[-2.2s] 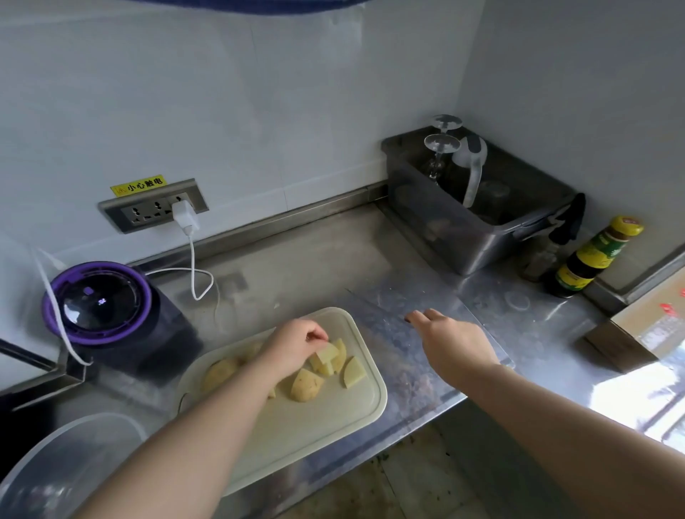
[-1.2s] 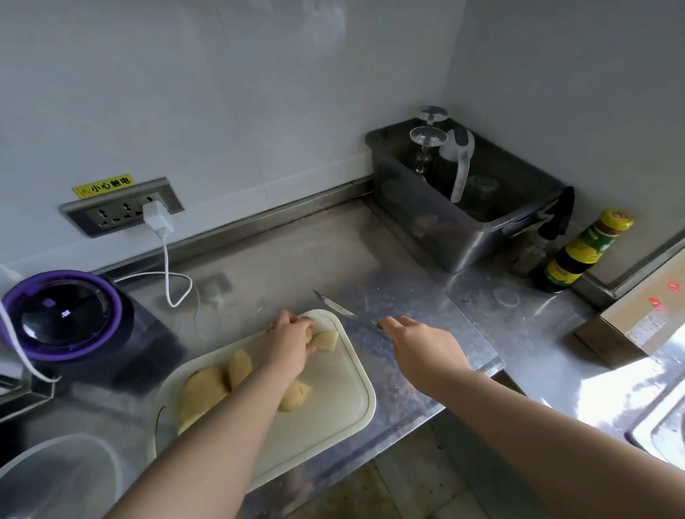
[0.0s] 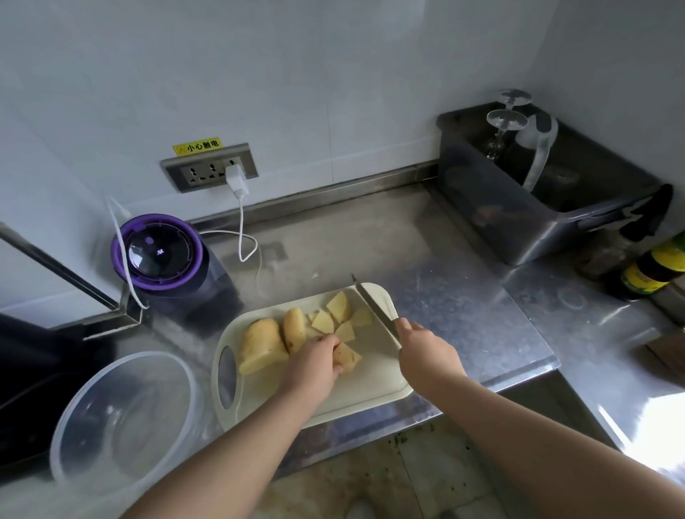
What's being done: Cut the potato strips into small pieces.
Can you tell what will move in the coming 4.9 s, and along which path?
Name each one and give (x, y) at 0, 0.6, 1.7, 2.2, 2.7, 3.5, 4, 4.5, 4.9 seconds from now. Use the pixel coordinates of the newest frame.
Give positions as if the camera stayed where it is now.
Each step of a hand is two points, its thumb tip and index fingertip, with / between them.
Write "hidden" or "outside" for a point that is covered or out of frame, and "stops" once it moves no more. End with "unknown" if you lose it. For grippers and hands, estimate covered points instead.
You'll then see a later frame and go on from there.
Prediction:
kitchen knife with black handle: (390, 325) (386, 326) (394, 343) (399, 344) (398, 347) (397, 353) (396, 346) (394, 351) (392, 350)
rounded potato chunk: (344, 356) (358, 353) (368, 340) (364, 339) (366, 343) (364, 343) (367, 341) stops
left hand: (342, 357)/(338, 334) (356, 349)/(352, 331) (362, 333)/(357, 325) (361, 334)/(356, 329) stops
right hand: (417, 347)/(399, 327) (407, 330)/(394, 323) (441, 375)/(410, 346) (437, 366)/(413, 346) (444, 369)/(411, 346) (436, 374)/(410, 354) (443, 371)/(407, 342) (432, 375)/(406, 352) (431, 377)/(406, 352)

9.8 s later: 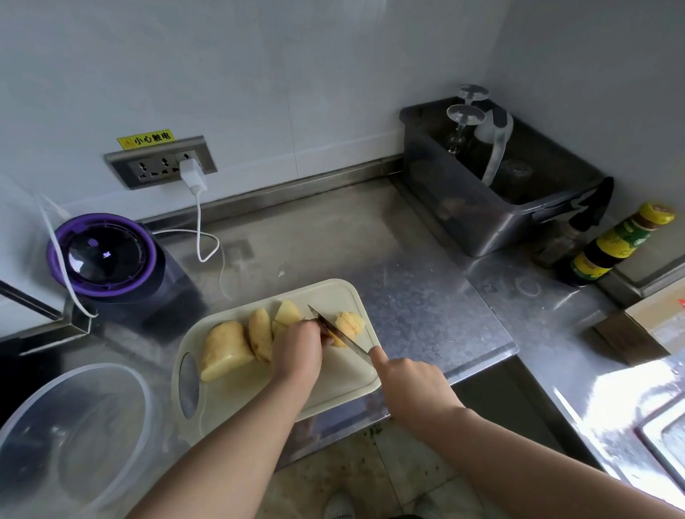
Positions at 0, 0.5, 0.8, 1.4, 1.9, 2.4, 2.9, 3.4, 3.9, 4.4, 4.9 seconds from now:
kitchen knife with black handle: (364, 354) (365, 357) (365, 361) (381, 333) (386, 323) (356, 334) (414, 294) (393, 302) (396, 305) (391, 338) (382, 344)
rounded potato chunk: (345, 329) (348, 323) (348, 323) (348, 323) (348, 323) (348, 323) (330, 335) (312, 345) (309, 330) (306, 316) (306, 316)
small potato piece: hidden hidden hidden (328, 346) (330, 342) hidden hidden hidden hidden (338, 342) (346, 336)
left hand: (326, 329)/(322, 331) (310, 330)/(314, 332) (319, 330)/(315, 330) (329, 337)/(325, 335) (302, 301)/(304, 292) (292, 321)/(305, 330) (358, 335)/(372, 317) (327, 322)/(327, 320) (349, 322)/(337, 315) (341, 342)/(337, 336) (348, 336)/(344, 338)
right hand: (403, 379)/(375, 351) (394, 382)/(372, 351) (393, 384)/(372, 351) (405, 352)/(389, 327) (429, 348)/(392, 315) (403, 351)/(370, 332) (436, 300)/(415, 280) (414, 308)/(395, 292) (416, 309)/(398, 293) (412, 348)/(399, 340) (409, 366)/(394, 347)

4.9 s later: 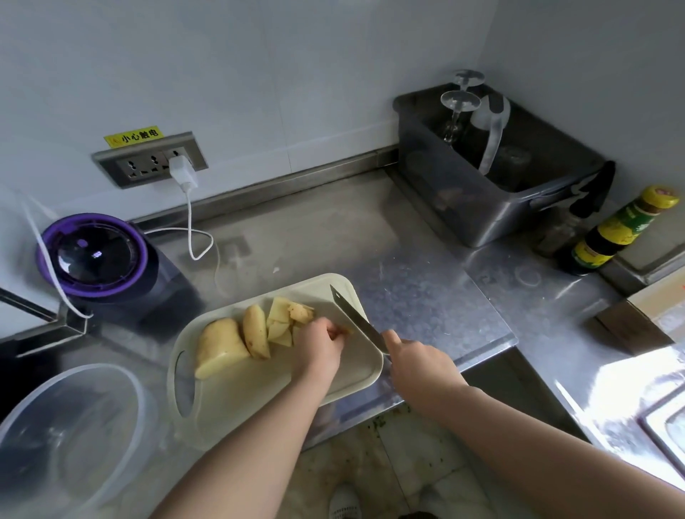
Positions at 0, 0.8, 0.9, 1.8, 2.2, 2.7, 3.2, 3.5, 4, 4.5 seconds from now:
kitchen knife with black handle: (377, 339) (367, 341) (366, 342) (369, 339) (371, 345) (401, 312) (391, 321) (370, 334) (365, 340) (362, 343)
left hand: (344, 331)/(340, 333) (343, 329)/(338, 329) (342, 330)/(338, 329) (322, 275)/(342, 279) (352, 313)/(348, 329) (322, 300)/(337, 290) (349, 321)/(344, 313) (332, 326)/(329, 322) (336, 322)/(332, 323) (327, 322)/(327, 321)
right hand: (405, 360)/(389, 341) (402, 367)/(377, 338) (402, 368)/(376, 340) (406, 362)/(379, 336) (409, 360)/(379, 338) (424, 322)/(407, 304) (416, 330)/(398, 314) (402, 356)/(381, 331) (399, 363)/(372, 333) (395, 372)/(370, 338)

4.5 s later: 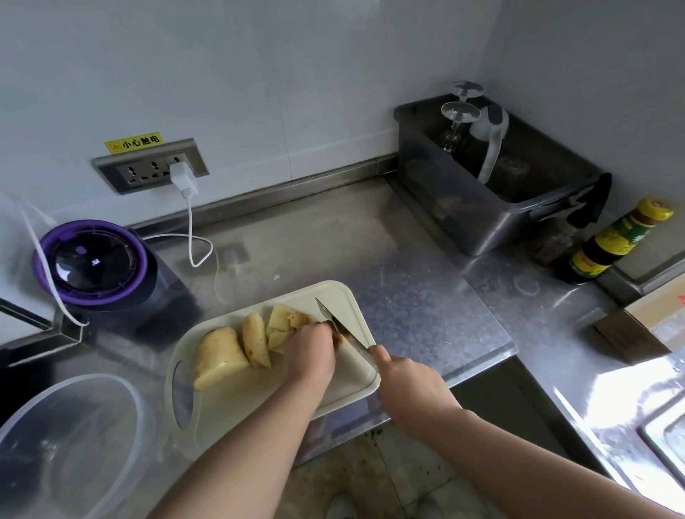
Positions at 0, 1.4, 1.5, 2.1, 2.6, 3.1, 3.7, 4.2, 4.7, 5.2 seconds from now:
kitchen knife with black handle: (364, 352) (384, 310) (382, 309) (371, 314) (377, 318) (370, 317) (368, 320) (392, 340) (380, 357) (369, 360)
small potato piece: (339, 339) (338, 307) (329, 298) (323, 302) stops
pale potato wedge: (304, 349) (304, 349) (304, 349) (304, 349) (304, 349) (304, 349) (304, 349) (341, 348) (345, 358) (348, 361)
left hand: (328, 330)/(328, 329) (325, 297)/(327, 298) (319, 291)/(323, 291) (299, 326)/(306, 294) (298, 316)/(314, 304) (293, 325)/(300, 307) (297, 328)/(299, 319) (339, 346)/(334, 352) (334, 361)/(335, 355) (345, 359)/(342, 364)
right hand: (397, 381)/(372, 346) (399, 319)/(389, 303) (397, 319)/(388, 304) (386, 318)/(374, 300) (392, 323)/(381, 304) (383, 322)/(372, 300) (386, 326)/(372, 309) (413, 352)/(400, 336) (401, 376)/(387, 354) (396, 377)/(372, 350)

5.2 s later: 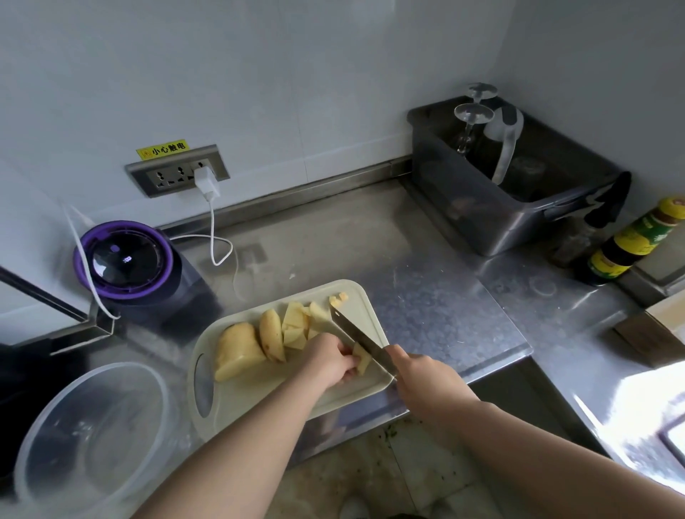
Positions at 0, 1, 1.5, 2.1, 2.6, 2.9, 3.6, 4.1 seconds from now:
kitchen knife with black handle: (381, 356) (387, 348) (376, 347) (389, 342) (370, 349) (371, 350) stops
pale potato wedge: (361, 358) (352, 340) (356, 334) (357, 338) stops
left hand: (358, 355)/(354, 361) (348, 346)/(344, 325) (341, 336)/(348, 331) (353, 332)/(353, 336) (349, 336)/(351, 333) (351, 336)/(351, 333) (347, 333)/(347, 331) (349, 338)/(347, 338)
right hand: (408, 374)/(384, 347) (409, 366)/(393, 345) (397, 378)/(381, 348) (415, 368)/(394, 336) (393, 385)/(375, 343) (393, 390)/(376, 351) (400, 383)/(379, 345) (396, 393)/(377, 354)

